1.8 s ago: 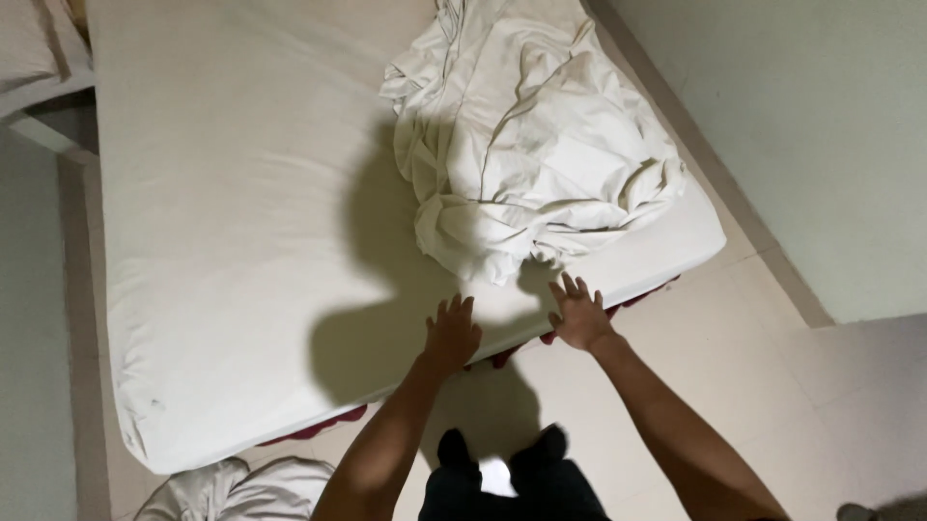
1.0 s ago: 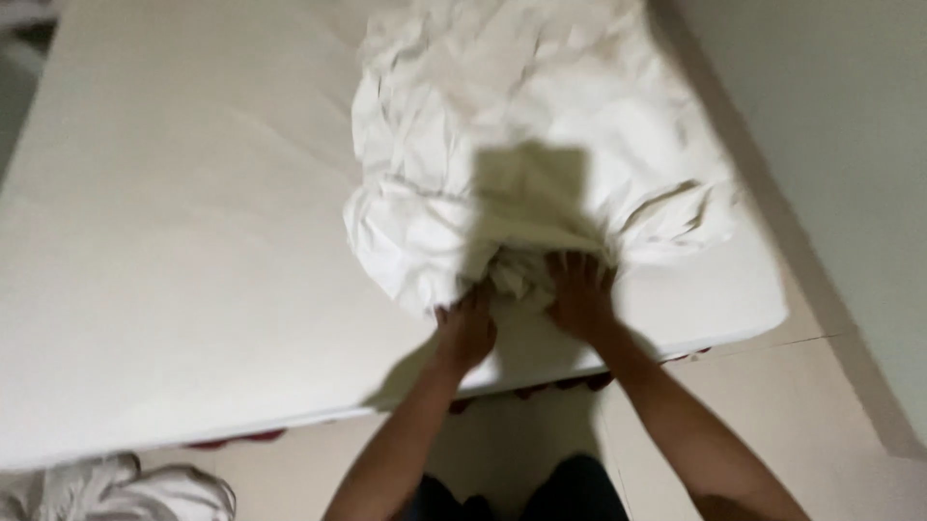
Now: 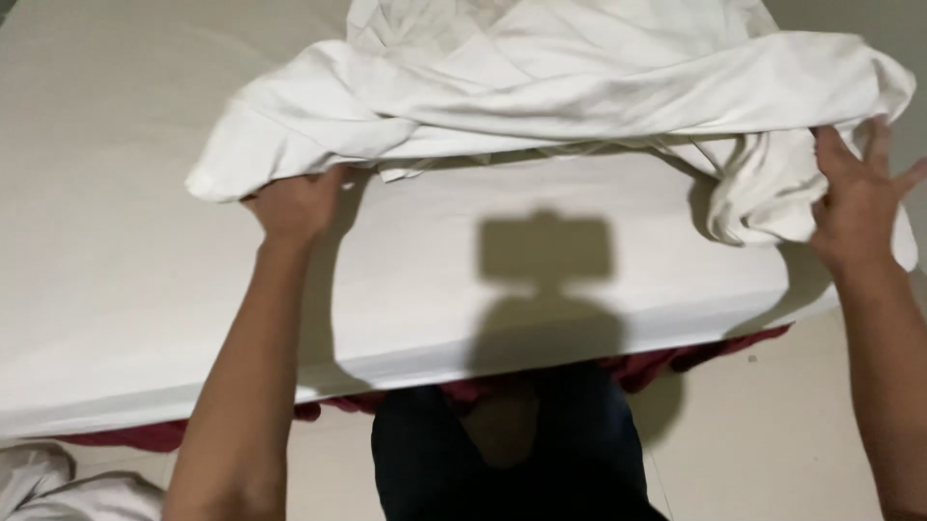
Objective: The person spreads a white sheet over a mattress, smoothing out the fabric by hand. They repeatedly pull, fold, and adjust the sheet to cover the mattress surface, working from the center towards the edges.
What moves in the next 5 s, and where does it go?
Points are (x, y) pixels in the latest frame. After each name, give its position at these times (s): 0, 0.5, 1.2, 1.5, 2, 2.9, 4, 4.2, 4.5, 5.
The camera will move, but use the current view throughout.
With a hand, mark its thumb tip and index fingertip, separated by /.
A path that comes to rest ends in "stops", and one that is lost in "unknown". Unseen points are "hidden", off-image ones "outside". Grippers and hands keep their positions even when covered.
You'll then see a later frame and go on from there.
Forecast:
white bed sheet: (565, 80) (570, 100) (574, 62) (576, 80) (594, 110) (569, 84) (533, 100) (529, 94) (537, 96) (584, 102)
left hand: (348, 172)/(314, 139) (432, 228)/(412, 222) (517, 165)/(510, 110) (499, 163)/(508, 129) (476, 229)/(488, 192) (560, 202)/(549, 143) (644, 203)/(683, 147) (644, 196)/(691, 127) (642, 191)/(635, 128) (540, 177)/(554, 136)
right hand: (795, 208)/(812, 141) (708, 243)/(696, 189) (574, 147)/(573, 100) (586, 157)/(573, 115) (618, 249)/(599, 198) (703, 174)/(809, 96) (780, 177)/(754, 143) (719, 193)/(746, 133) (779, 130)/(744, 123) outside

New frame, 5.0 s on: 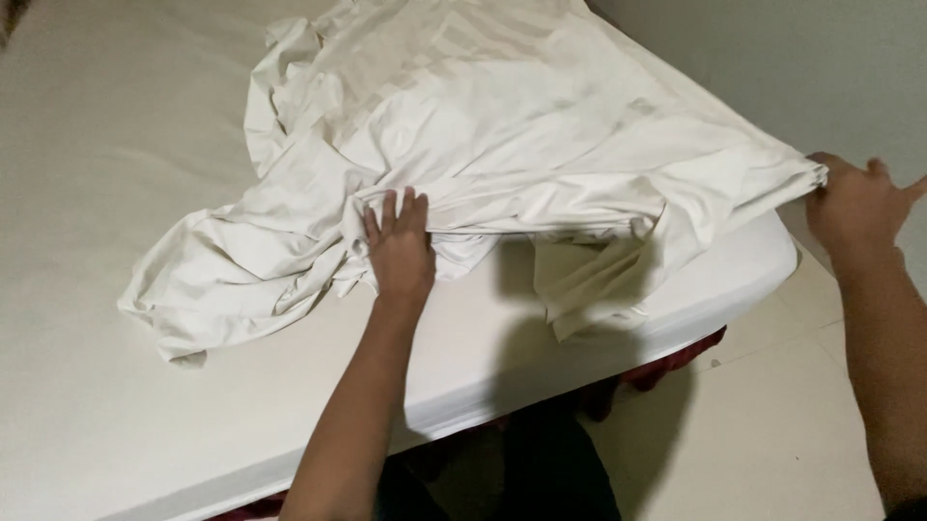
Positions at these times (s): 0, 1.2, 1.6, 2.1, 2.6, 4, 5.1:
white bed sheet: (471, 152) (458, 156) (462, 144) (453, 143) (455, 180) (464, 154) (450, 178)
left hand: (419, 233)/(421, 195) (444, 251)/(437, 227) (422, 253)/(392, 197) (416, 242)/(398, 199) (398, 344)/(397, 282) (436, 238)/(434, 189) (388, 286)/(342, 198)
right hand: (823, 180)/(819, 167) (692, 268)/(691, 284) (461, 246)/(473, 166) (499, 215)/(485, 161) (505, 344)/(472, 295) (494, 219)/(477, 169) (433, 264)/(404, 170)

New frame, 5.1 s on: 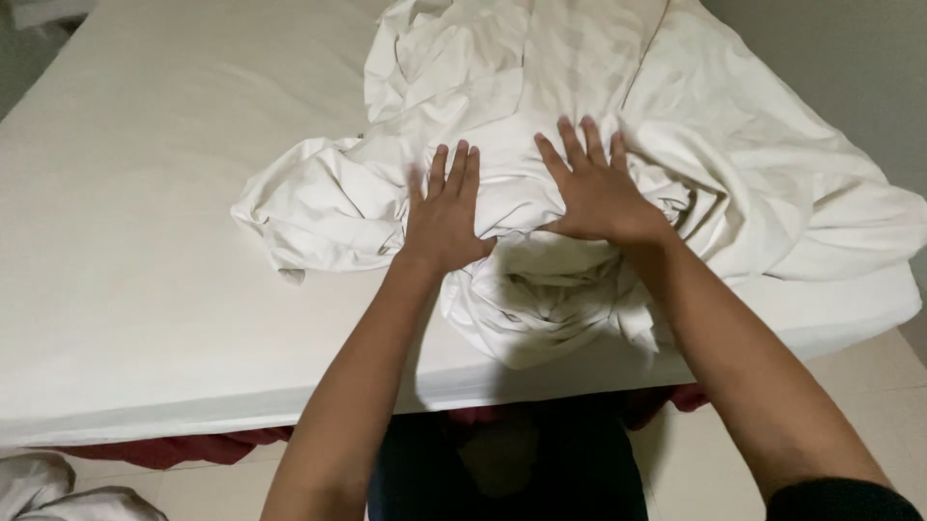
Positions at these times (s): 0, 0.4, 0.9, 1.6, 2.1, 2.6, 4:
white bed sheet: (587, 152) (596, 157) (584, 161) (573, 163) (568, 171) (560, 177) (531, 183)
left hand: (496, 246)/(476, 151) (487, 237)/(479, 178) (523, 276)/(500, 205) (425, 251)/(410, 187) (347, 236)/(352, 174) (370, 306)/(357, 251) (251, 351)/(245, 289)
right hand: (543, 235)/(539, 136) (576, 223)/(553, 160) (591, 259)/(566, 206) (454, 248)/(466, 184) (442, 231)/(461, 210) (441, 333)/(442, 250) (609, 286)/(609, 207)

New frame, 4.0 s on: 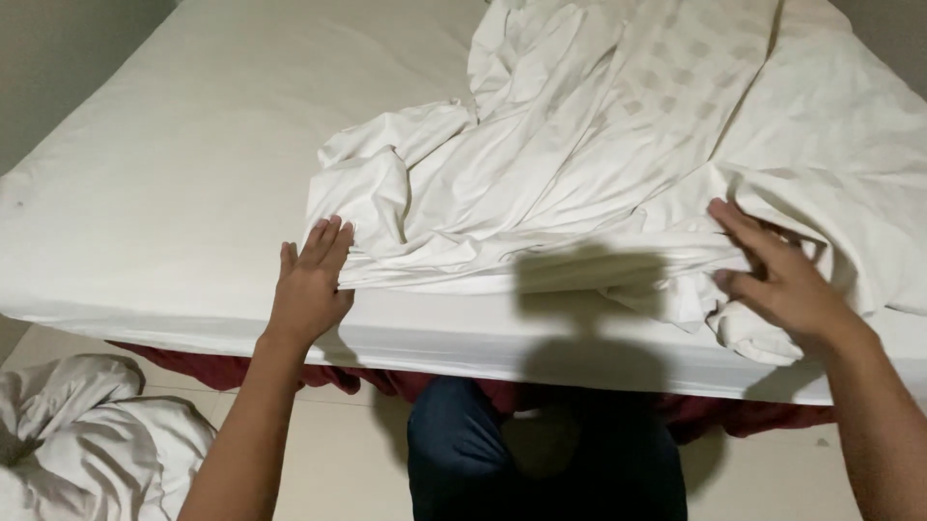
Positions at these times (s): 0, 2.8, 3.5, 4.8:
white bed sheet: (652, 166) (680, 187) (672, 182) (666, 121)
left hand: (342, 285)/(348, 225) (507, 321)/(535, 236) (446, 275)/(463, 207) (468, 239)/(439, 184)

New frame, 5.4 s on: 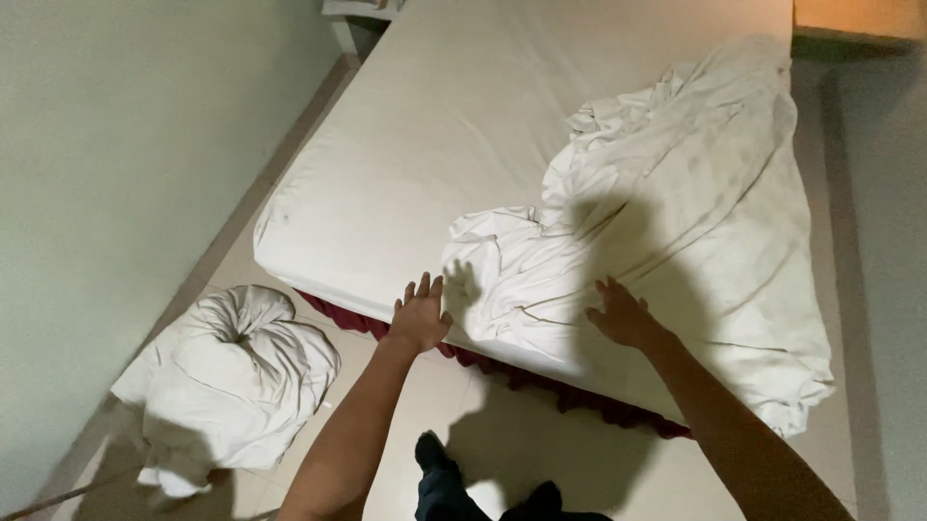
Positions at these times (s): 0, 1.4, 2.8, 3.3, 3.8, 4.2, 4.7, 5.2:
white bed sheet: (674, 239) (674, 239) (674, 239) (596, 273) (577, 255) (574, 235) (600, 227) (608, 226)
left hand: (445, 317)/(437, 277) (341, 182)/(344, 155) (426, 227)/(459, 221) (469, 242)/(487, 244) (405, 245)/(422, 246) (410, 232)/(434, 223) (480, 198)/(503, 187) (518, 182)/(546, 175)
right hand: (586, 313)/(599, 280) (449, 202)/(473, 184) (442, 273)/(481, 266) (453, 289)/(471, 288) (413, 297)/(432, 294) (418, 282)/(440, 284) (485, 218)/(515, 219) (527, 215)/(558, 215)

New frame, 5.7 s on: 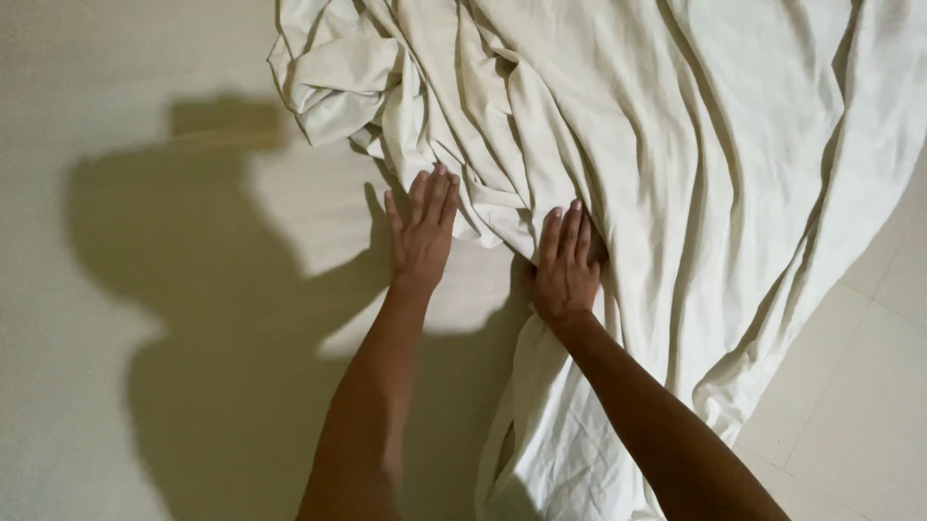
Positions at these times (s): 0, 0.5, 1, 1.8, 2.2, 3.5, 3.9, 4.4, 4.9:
white bed sheet: (623, 181) (618, 187) (587, 209) (556, 211) stops
left hand: (441, 222)/(453, 178) (429, 232)/(437, 196) (344, 336)/(346, 297) (331, 513)/(305, 468) outside outside outside outside (205, 498)/(217, 430)
right hand: (537, 260)/(561, 208) (535, 257)/(546, 205) (478, 345)/(483, 297) (447, 477)/(439, 420) outside/(422, 513) outside outside outside outside/(363, 490)

